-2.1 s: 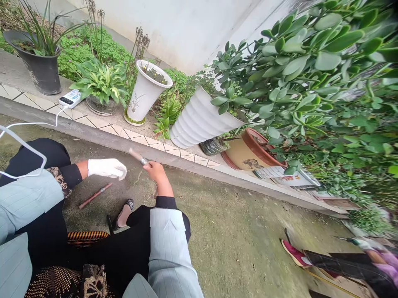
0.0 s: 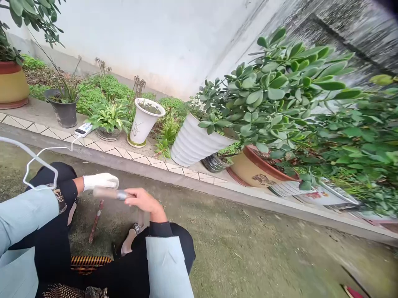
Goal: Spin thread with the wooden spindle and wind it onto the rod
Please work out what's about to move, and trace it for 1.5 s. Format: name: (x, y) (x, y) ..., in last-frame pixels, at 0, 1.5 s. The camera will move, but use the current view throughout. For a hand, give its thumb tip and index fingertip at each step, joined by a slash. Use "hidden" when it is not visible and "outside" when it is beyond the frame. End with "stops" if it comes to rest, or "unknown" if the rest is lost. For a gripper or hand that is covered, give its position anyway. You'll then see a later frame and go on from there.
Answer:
wooden rod wound with grey thread: (114, 194) (108, 206)
left hand: (118, 188)/(114, 192) (117, 179)/(116, 182)
right hand: (125, 201)/(123, 199) (122, 208)/(118, 205)

